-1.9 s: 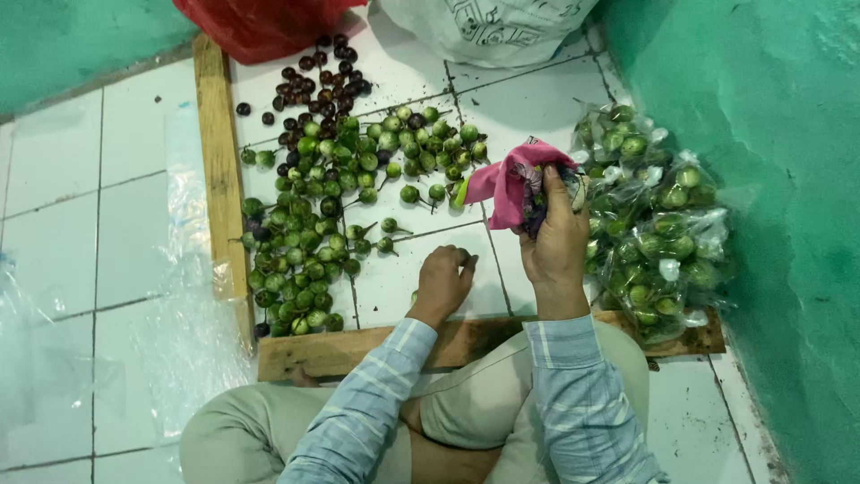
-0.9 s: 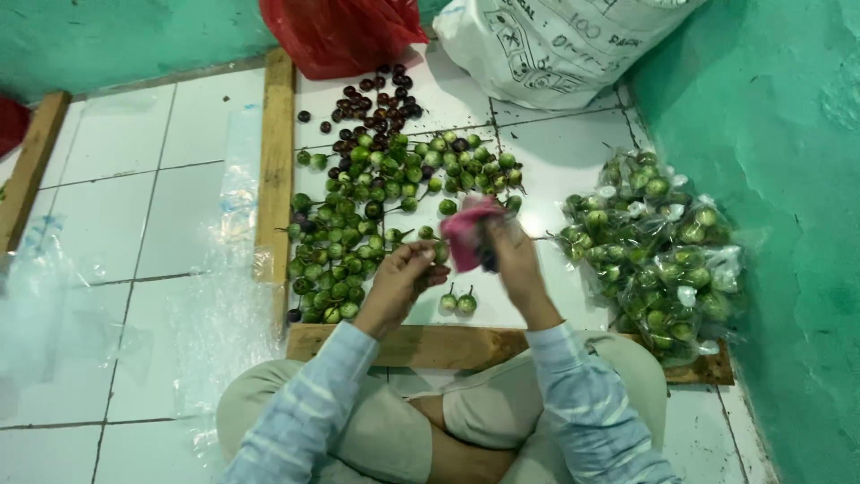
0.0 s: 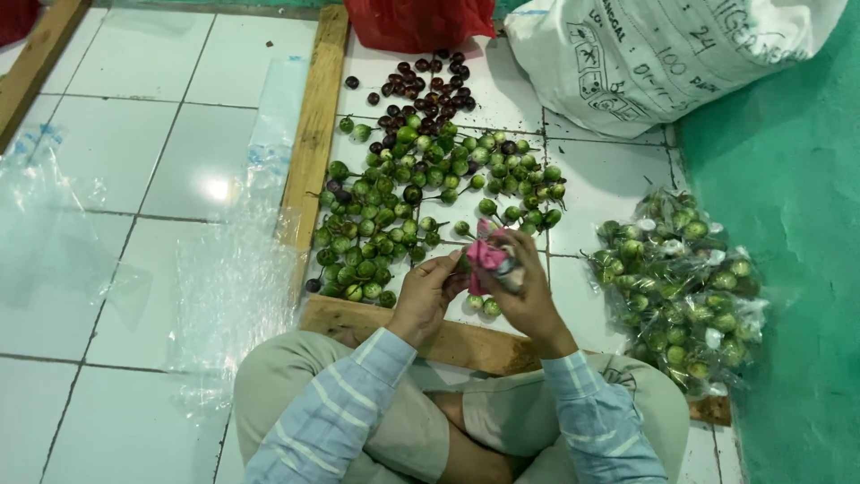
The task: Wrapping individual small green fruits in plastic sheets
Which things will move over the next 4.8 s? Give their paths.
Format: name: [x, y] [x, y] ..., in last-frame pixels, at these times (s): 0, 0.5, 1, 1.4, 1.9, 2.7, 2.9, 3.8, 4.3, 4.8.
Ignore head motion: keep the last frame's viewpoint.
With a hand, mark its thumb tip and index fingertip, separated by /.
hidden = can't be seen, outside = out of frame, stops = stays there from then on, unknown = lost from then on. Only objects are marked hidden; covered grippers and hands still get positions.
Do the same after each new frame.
pink patterned cloth: [492, 259] [484, 271] [469, 277] [497, 261] [490, 268] [476, 281] [497, 265] [505, 279] [445, 353] [463, 354]
small green fruit: [462, 265] [465, 273] hidden hidden hidden hidden [478, 278] [461, 262] [462, 286] [462, 303]
left hand: [459, 254]/[462, 265] [465, 256]/[467, 265] [460, 263]/[467, 274] [492, 283]/[483, 260] [497, 292]/[472, 235] [470, 266]/[475, 269] [473, 266]/[482, 266] [454, 251]/[462, 250] [469, 289]/[472, 289] [461, 295]/[460, 295]
right hand: [475, 278]/[484, 243] [483, 273]/[480, 266] [470, 278]/[469, 260] [504, 253]/[499, 247] [486, 269]/[487, 256] [477, 281]/[479, 259] [504, 263]/[501, 259] [507, 272]/[512, 283] [450, 397]/[469, 351] [477, 351]/[494, 325]

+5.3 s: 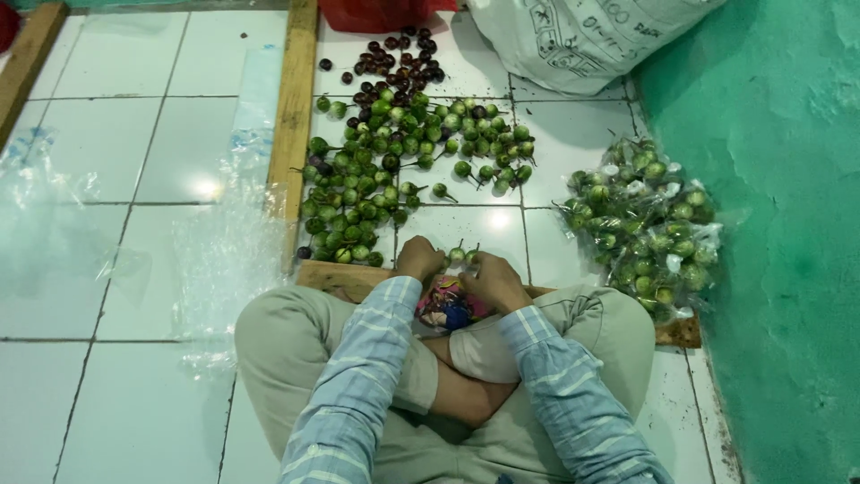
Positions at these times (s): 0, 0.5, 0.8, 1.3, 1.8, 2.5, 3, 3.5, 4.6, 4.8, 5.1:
small clear plastic bag: hidden hidden hidden [255, 275] [249, 267] [370, 171] [470, 186] [435, 181] [460, 187] [452, 187] [448, 184]
left hand: [441, 258]/[435, 262] [381, 255]/[378, 271] [283, 267]/[276, 277] [259, 278]/[248, 274] [217, 274]/[230, 274] [388, 207]/[383, 189] [474, 228]/[467, 209] [445, 187]/[453, 197] [444, 189]/[453, 188] [436, 181]/[439, 183] [434, 184]/[436, 183]
right hand: [461, 273]/[474, 262] [410, 278]/[411, 269] [310, 281]/[316, 271] [276, 253]/[292, 245] [274, 252]/[289, 246] [398, 184]/[404, 193] [462, 206]/[465, 208] [470, 211]/[476, 200] [470, 198]/[479, 184] [477, 209]/[492, 203] [473, 237]/[496, 251]

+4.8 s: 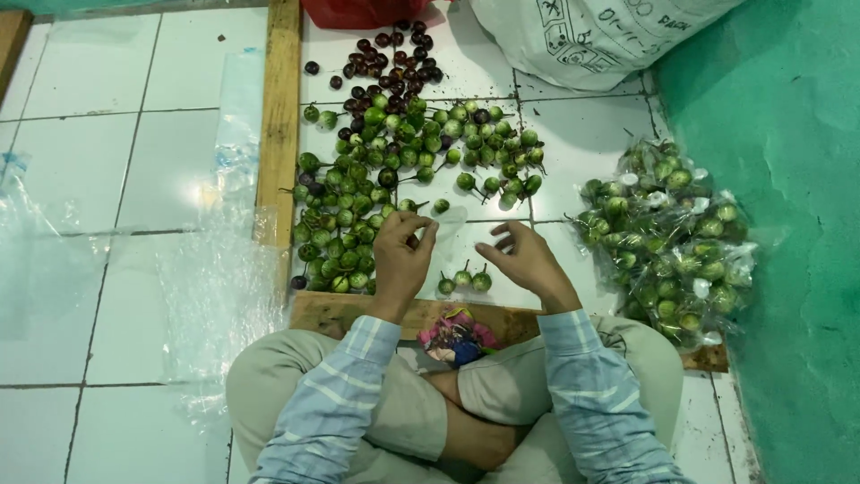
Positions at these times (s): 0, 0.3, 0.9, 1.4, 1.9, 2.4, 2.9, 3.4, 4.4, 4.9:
small green fruit: [462, 278] [462, 278] [462, 278] [462, 278] [462, 278] [462, 278] [454, 260] [443, 236] [428, 259] [434, 256]
small green fruit: [481, 281] [481, 281] [486, 280] [456, 229] hidden hidden hidden hidden hidden hidden
small clear plastic bag: [447, 229] [443, 225] [435, 221] [443, 228] [448, 234] [448, 246] [450, 249] [442, 237] [432, 262] [436, 255]
left hand: [429, 223]/[433, 223] [427, 226]/[429, 224] [415, 228]/[418, 235] [436, 234]/[436, 245] [435, 230]/[436, 247] [429, 239]/[427, 248] [432, 234]/[438, 233] [425, 229]/[430, 225] [417, 262]/[416, 246] [421, 239]/[425, 241]
right hand: [477, 246]/[493, 234] [473, 267]/[499, 279] [475, 276]/[496, 279] [453, 233]/[454, 225] [451, 236]/[465, 227] [464, 271]/[478, 273] [453, 288]/[465, 279] [441, 240]/[444, 227] [432, 249]/[431, 237] [443, 281]/[451, 291]

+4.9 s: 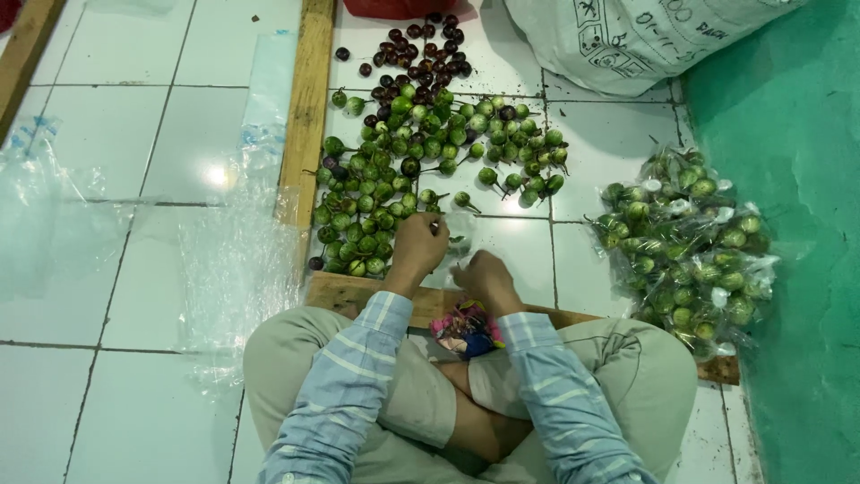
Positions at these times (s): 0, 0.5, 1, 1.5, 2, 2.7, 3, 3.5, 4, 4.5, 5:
small green fruit: [458, 276] [506, 249] hidden hidden hidden hidden hidden hidden hidden hidden hidden
small clear plastic bag: [457, 243] [471, 243] [470, 248] [470, 253] [467, 252] [467, 256] [473, 256] [474, 266] [466, 285] [485, 281] [470, 306]
left hand: [443, 226]/[446, 230] [458, 232]/[460, 231] [466, 237]/[470, 235] [467, 239]/[461, 248] [459, 245]/[453, 244] [452, 243]/[452, 238] [458, 242]/[454, 245] [460, 248]/[463, 247] [462, 272]/[460, 217] [479, 298]/[490, 300] [463, 320]/[466, 327]
right hand: [459, 272]/[466, 282] [509, 238]/[508, 220] [476, 228]/[486, 240] [471, 237]/[484, 249] [484, 250]/[477, 238] [490, 247]/[482, 236] [491, 244]/[487, 236] [471, 263]/[485, 234] [463, 271]/[469, 284] [506, 260]/[520, 269] [502, 304]/[483, 287]

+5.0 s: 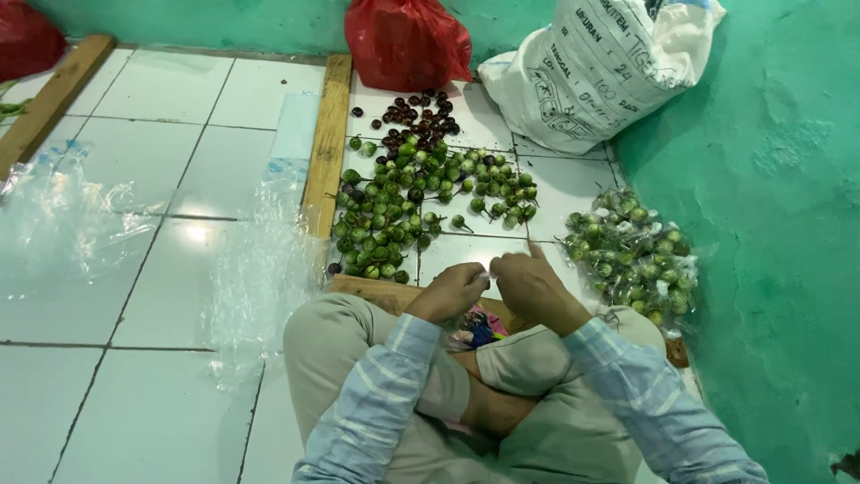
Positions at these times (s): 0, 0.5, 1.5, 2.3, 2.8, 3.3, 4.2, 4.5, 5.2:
small clear plastic bag: [485, 276] [483, 300] [486, 254] [488, 248] [490, 252] [467, 258] [601, 227] [669, 245] [669, 239]
left hand: [484, 279]/[484, 291] [477, 298]/[475, 300] [495, 228]/[501, 228] [498, 224]/[497, 226] [495, 233]/[493, 230] [479, 236]/[481, 241] [490, 253]/[495, 258] [562, 246]/[561, 245] [628, 251]/[621, 244]
right hand: [509, 276]/[493, 265] [494, 287]/[503, 308] [498, 236]/[495, 217] [507, 233]/[516, 219] [506, 235]/[503, 233] [495, 233]/[493, 233] [615, 219]/[632, 222] [676, 240]/[690, 251] [685, 237]/[704, 236]

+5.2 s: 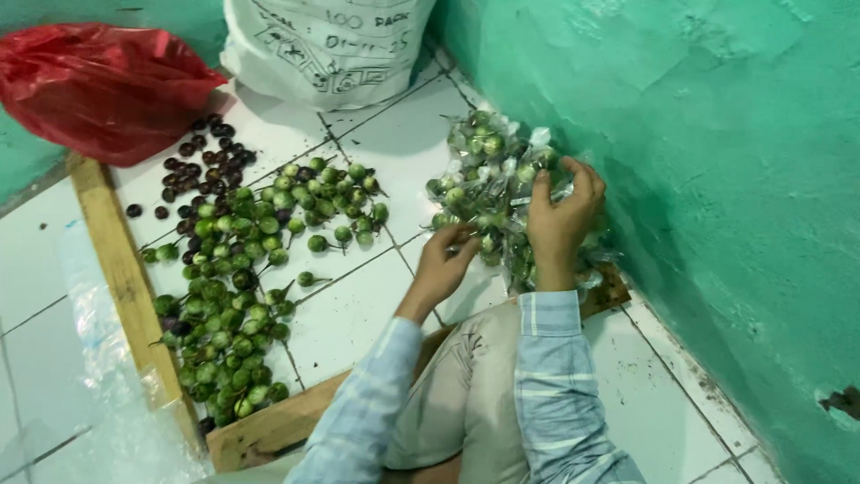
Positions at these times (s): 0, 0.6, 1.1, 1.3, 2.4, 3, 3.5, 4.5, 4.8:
pink patterned cloth: [387, 393] [393, 389] [354, 363] [328, 355] [326, 320] [365, 288] [363, 262] [312, 333] [326, 325]
small green fruit: [317, 243] [317, 243] [317, 243] [317, 243] [317, 243] [321, 242] [320, 263] hidden hidden
left hand: [480, 239]/[476, 224] [366, 390]/[362, 390] [324, 378]/[320, 383] [277, 373]/[288, 377] [309, 313]/[295, 308] [312, 261]/[308, 239] [299, 259]/[305, 251] [304, 334]/[311, 338] [307, 333]/[318, 337]
right hand: [541, 178]/[563, 164] [356, 383]/[356, 344] [342, 381]/[334, 362] [317, 363]/[350, 332] [315, 362]/[300, 294] [351, 301]/[356, 271] [345, 279]/[356, 252] [285, 369]/[265, 325] [283, 352]/[289, 337]

